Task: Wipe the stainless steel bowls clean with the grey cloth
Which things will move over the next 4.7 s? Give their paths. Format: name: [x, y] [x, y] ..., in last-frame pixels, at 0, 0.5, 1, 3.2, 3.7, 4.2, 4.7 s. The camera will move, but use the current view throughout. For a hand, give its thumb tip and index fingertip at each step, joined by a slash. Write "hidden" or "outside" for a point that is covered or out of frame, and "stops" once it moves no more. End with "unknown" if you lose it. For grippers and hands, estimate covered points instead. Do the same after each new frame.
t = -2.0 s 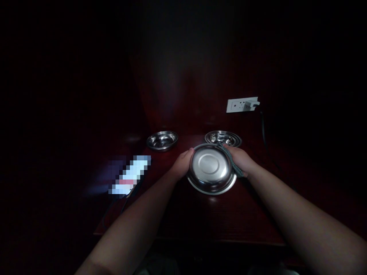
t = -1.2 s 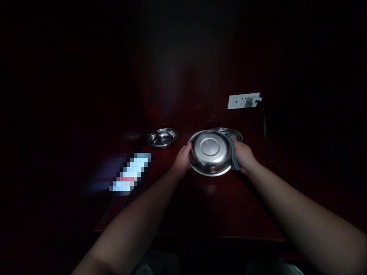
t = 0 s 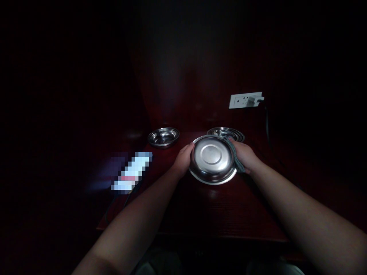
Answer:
stainless steel bowl: [213, 160] [214, 164] [216, 177] [210, 158] [213, 180] [216, 146] [208, 153]
grey cloth: [236, 157] [238, 159] [239, 163] [236, 158] [238, 166] [236, 161] [234, 156]
left hand: [193, 143]/[199, 147] [196, 144]/[201, 150] [202, 149]/[207, 156] [195, 143]/[200, 148] [207, 156]/[209, 161] [193, 143]/[196, 146] [196, 145]/[196, 144]
right hand: [227, 138]/[222, 143] [225, 140]/[220, 145] [219, 147]/[217, 152] [227, 138]/[222, 146] [216, 148]/[215, 155] unknown

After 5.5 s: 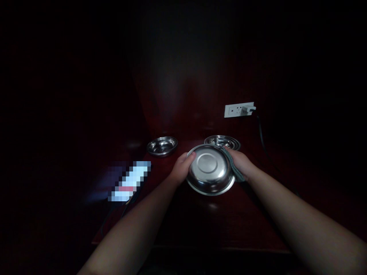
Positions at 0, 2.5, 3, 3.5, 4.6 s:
stainless steel bowl: [210, 170] [207, 160] [209, 164] stops
left hand: [195, 153]/[198, 157] [192, 151]/[194, 152] stops
right hand: [222, 146]/[219, 152] [227, 144]/[221, 149] [226, 144]/[221, 151] [230, 144]/[223, 147] [225, 144]/[220, 152]

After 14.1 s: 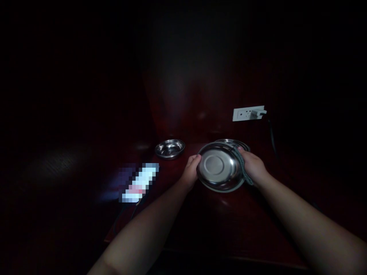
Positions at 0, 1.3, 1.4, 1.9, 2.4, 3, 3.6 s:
stainless steel bowl: [220, 167] [218, 163] [219, 166] [220, 176] stops
grey cloth: hidden [242, 165] [243, 166] [245, 173] stops
left hand: [199, 155]/[201, 158] [200, 155]/[205, 155] [201, 156]/[205, 156] [204, 158]/[208, 160] [207, 160]/[209, 162] stops

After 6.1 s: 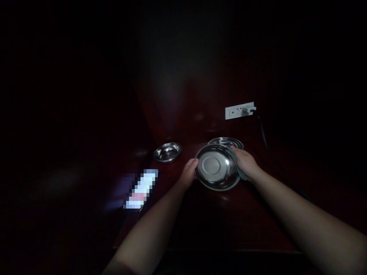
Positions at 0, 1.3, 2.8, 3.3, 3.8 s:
stainless steel bowl: [217, 167] [215, 169] [213, 167] [216, 159] [214, 170]

